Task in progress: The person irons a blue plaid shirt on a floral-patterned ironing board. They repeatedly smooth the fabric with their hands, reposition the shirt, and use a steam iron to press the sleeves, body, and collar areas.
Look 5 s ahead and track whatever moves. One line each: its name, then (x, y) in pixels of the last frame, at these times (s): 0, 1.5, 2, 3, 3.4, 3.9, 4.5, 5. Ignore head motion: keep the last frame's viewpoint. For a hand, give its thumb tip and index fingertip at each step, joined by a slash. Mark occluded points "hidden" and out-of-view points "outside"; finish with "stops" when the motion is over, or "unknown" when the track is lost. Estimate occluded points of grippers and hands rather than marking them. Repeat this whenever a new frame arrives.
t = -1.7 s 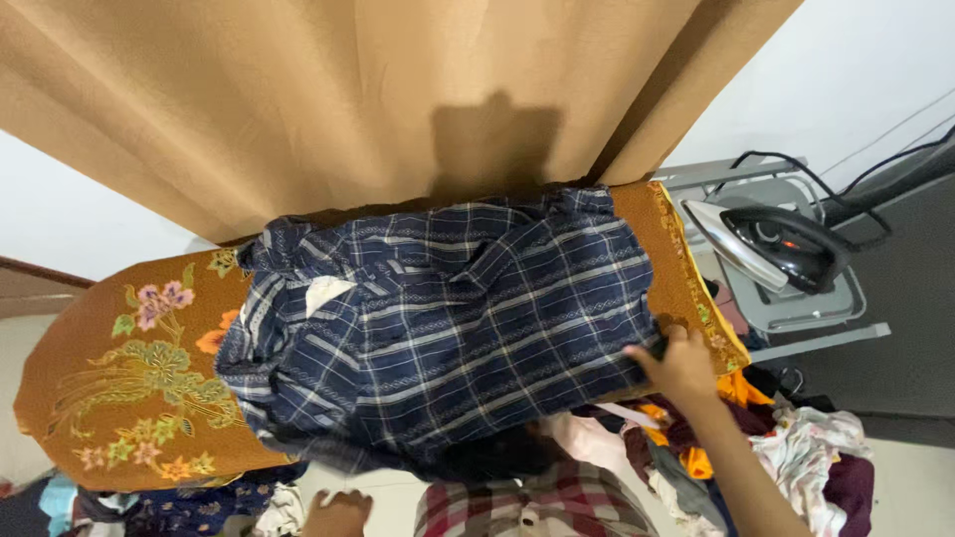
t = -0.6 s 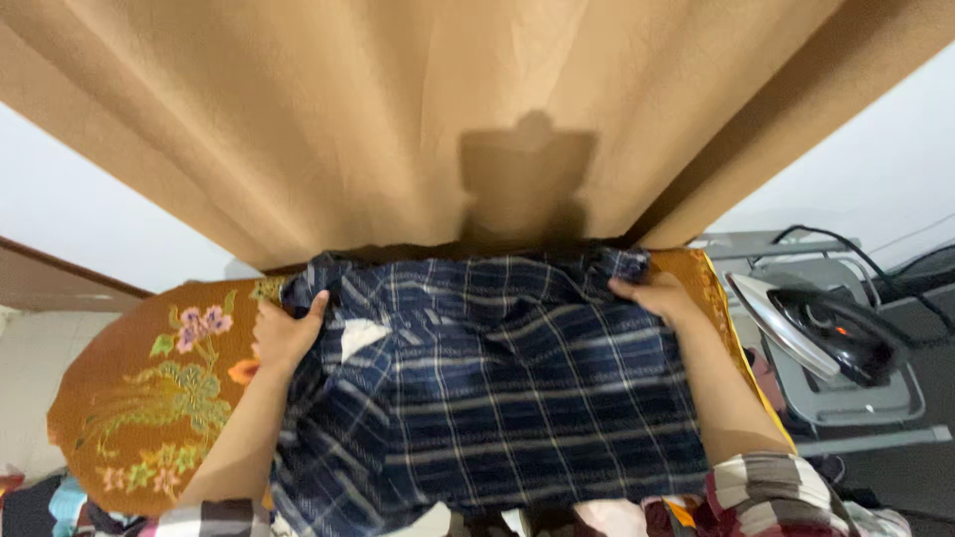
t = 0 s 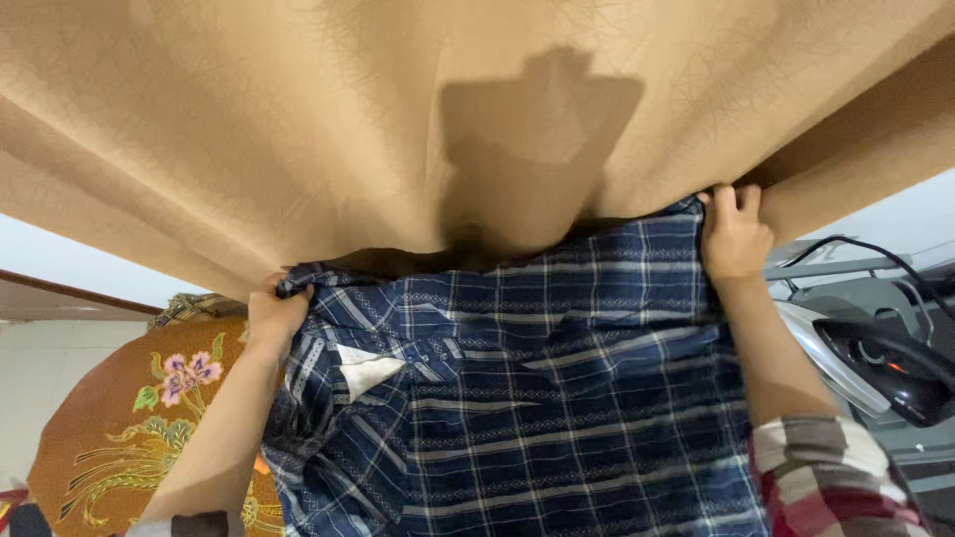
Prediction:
blue plaid shirt: (507, 395) (515, 416) (511, 410) (509, 414) (502, 416) (507, 404) (503, 406) (493, 403)
left hand: (310, 288)/(300, 283) (354, 365)/(339, 376) (319, 378)/(291, 380) (228, 361)/(192, 368) (193, 374)/(183, 364) (297, 414)/(278, 419) (276, 472)/(275, 476) (284, 440)/(214, 439)
right hand: (704, 197)/(716, 197) (664, 297)/(691, 288) (708, 301)/(722, 312) (698, 297)/(716, 296) (712, 288)/(738, 296) (730, 351)/(754, 360) (767, 466)/(791, 489) (720, 373)/(735, 377)

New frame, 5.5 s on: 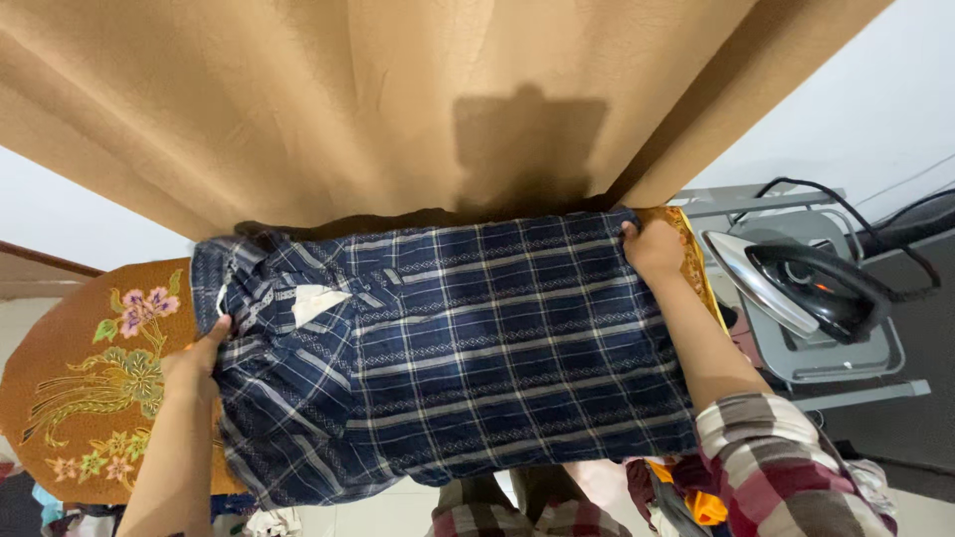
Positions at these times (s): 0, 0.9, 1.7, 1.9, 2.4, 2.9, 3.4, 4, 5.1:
blue plaid shirt: (448, 351) (434, 344) (428, 341) (448, 355) (462, 346) (442, 349) (434, 336) (436, 360) (442, 341)
black and silver iron: (798, 288) (798, 288) (798, 288) (798, 288) (812, 287) (498, 365) (248, 387) (342, 337) (410, 310)
left hand: (226, 320)/(196, 356) (228, 389)/(236, 405) (246, 452)/(244, 469) (281, 445)/(232, 452) (587, 422)/(563, 376) (253, 442)/(226, 461) (256, 449)/(262, 459) (241, 427)/(245, 443) (310, 357)/(284, 329)
right hand: (624, 226)/(647, 235) (645, 292)/(666, 294) (678, 389)/(705, 401) (699, 378)/(734, 376) (799, 274)/(848, 265) (481, 377)/(516, 339) (202, 401)/(244, 366) (312, 348)/(366, 319) (388, 309)/(442, 306)

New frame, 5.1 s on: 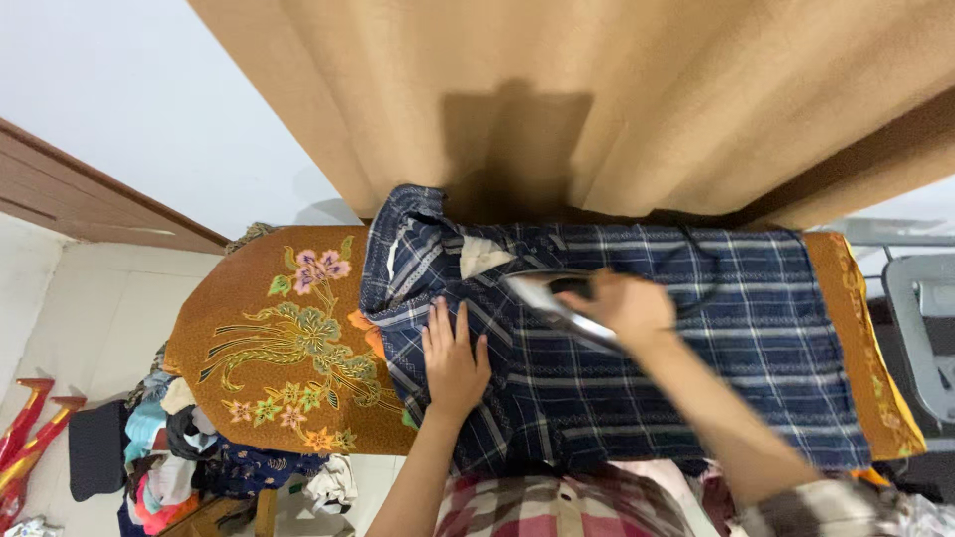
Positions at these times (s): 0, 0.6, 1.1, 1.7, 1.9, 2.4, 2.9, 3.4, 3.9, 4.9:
black and silver iron: (570, 306) (566, 353) (803, 320) (601, 375) (696, 332) (847, 324) (714, 342) (768, 404) (836, 442) (824, 466)
left hand: (478, 335)/(458, 305) (468, 325)/(451, 299) (530, 331)/(514, 297) (536, 317)/(498, 289) (573, 345)/(536, 313) (579, 367)/(549, 334) (565, 367)/(533, 336) (587, 428)/(576, 423) (583, 470)/(589, 482) (547, 475)/(558, 469)
right hand: (565, 301)/(612, 307) (566, 358)/(597, 354) (804, 288)/(853, 319) (581, 380)/(622, 373) (705, 328)/(742, 358) (862, 291)/(902, 320) (721, 344)/(758, 353) (788, 415)/(832, 406) (854, 467)/(906, 447) (839, 498)/(901, 493)

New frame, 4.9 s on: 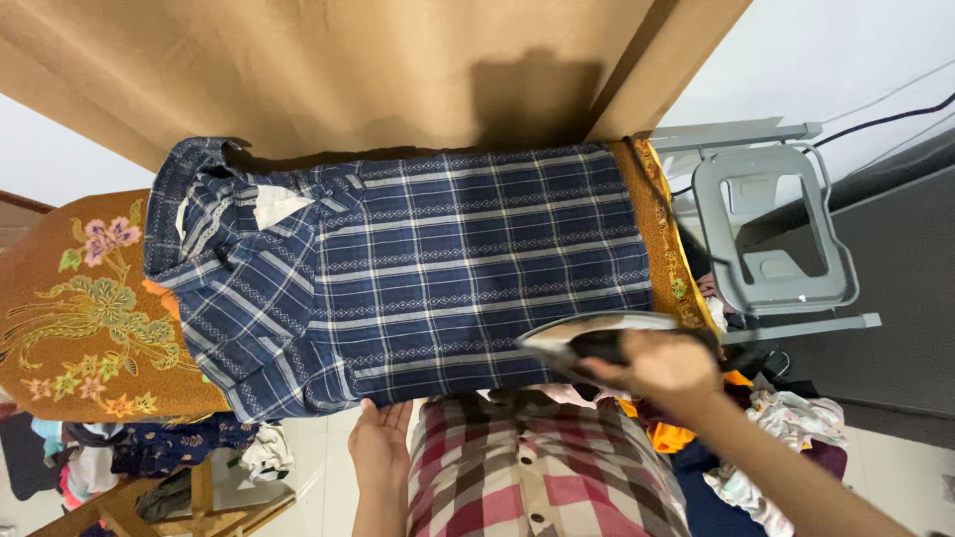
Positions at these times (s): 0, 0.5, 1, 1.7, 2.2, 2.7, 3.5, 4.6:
blue plaid shirt: (403, 280) (403, 280) (403, 280) (403, 280) (403, 280) (423, 289) (386, 276) (444, 326)
black and silver iron: (604, 349) (519, 361) (533, 261) (666, 261) (735, 215) (762, 216) stops
left hand: (365, 404)/(385, 397) (359, 408)/(367, 408) (454, 283)/(435, 265) (541, 281)/(517, 243) (536, 282)/(514, 242) (247, 351)/(212, 363) (187, 255)/(208, 250) (209, 454)/(230, 445)
right hand: (590, 372)/(641, 357) (496, 386)/(545, 366) (537, 248)/(580, 253) (672, 224)/(718, 248) (737, 173)/(787, 191) (626, 279)/(667, 265) (563, 145)/(552, 156) (651, 392)/(648, 384)

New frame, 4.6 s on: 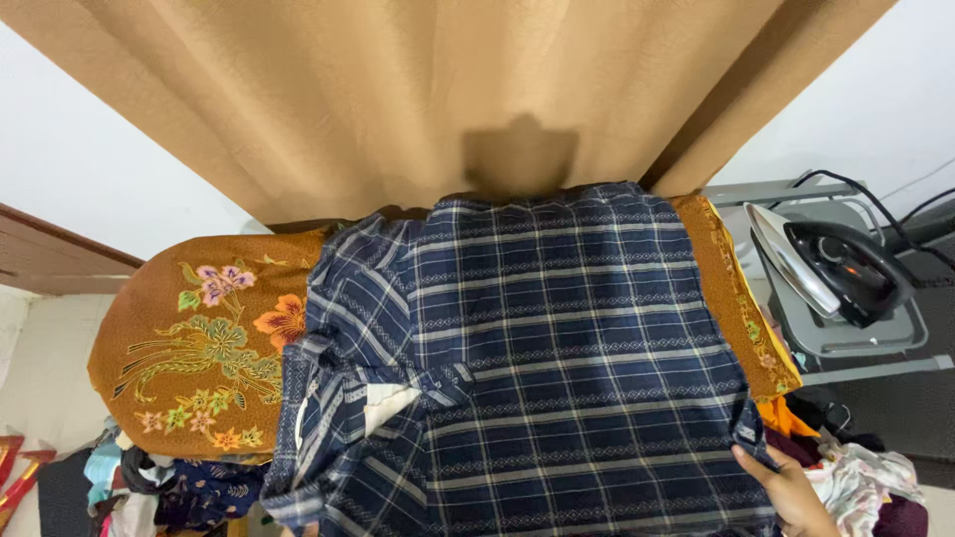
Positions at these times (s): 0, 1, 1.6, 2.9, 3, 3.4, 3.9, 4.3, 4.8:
blue plaid shirt: (515, 373) (502, 324) (500, 316) (491, 322) (498, 322) (499, 327) (495, 326) (486, 326) (487, 331)
left hand: (299, 498)/(313, 490) (341, 229)/(362, 257) (329, 298)/(332, 305) (287, 396)/(255, 371) (296, 393)/(272, 379) (315, 292)/(315, 294) (299, 317)/(277, 309) (279, 322)/(255, 323) (470, 394)/(448, 382)
right hand: (730, 445)/(724, 436) (641, 200)/(648, 203) (662, 213)/(672, 217) (700, 329)/(722, 331) (698, 326)/(724, 336) (709, 325)/(732, 341) (716, 328)/(741, 351) (721, 328)/(737, 356) (677, 276)/(705, 289)

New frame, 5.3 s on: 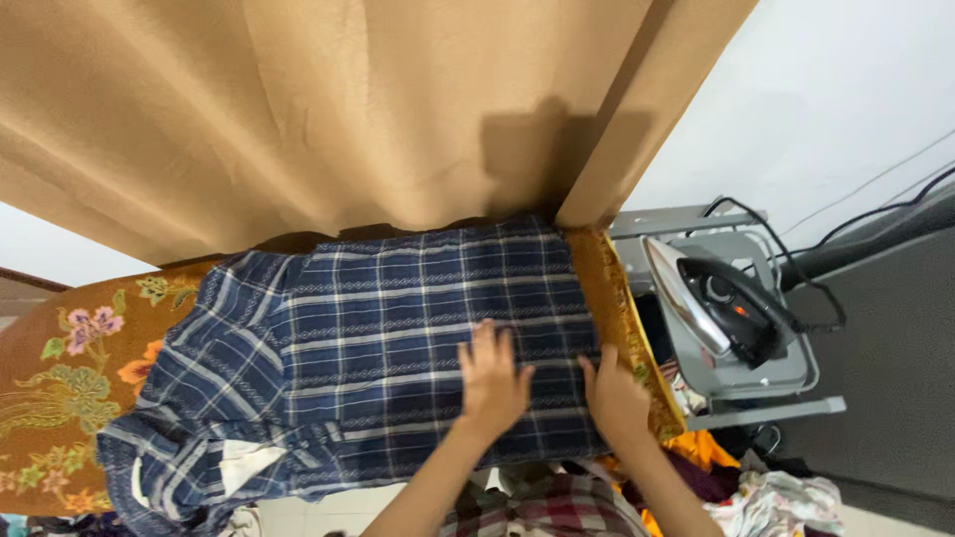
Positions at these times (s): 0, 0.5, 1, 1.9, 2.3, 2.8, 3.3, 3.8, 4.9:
blue plaid shirt: (373, 365) (373, 365) (373, 365) (387, 328) (372, 345) (360, 365) (383, 368) (383, 351) (383, 351)
black and silver iron: (719, 303) (714, 302) (606, 342) (389, 365) (241, 358) (253, 346) (477, 320) (274, 372) (376, 397)
left hand: (530, 365)/(501, 329) (650, 351)/(633, 315) (284, 414)/(278, 408) (148, 413)/(138, 417) (129, 410)/(114, 415) (102, 390)/(94, 392) (184, 352)/(178, 346) (120, 338)/(100, 336) (276, 317)/(242, 294)
right hand: (583, 360)/(610, 354) (709, 306)/(747, 276) (586, 354)/(628, 334) (285, 390)/(337, 369) (119, 385)/(181, 360) (124, 368)/(185, 347) (380, 313)/(435, 313) (159, 393)/(220, 372) (319, 407)/(372, 394)

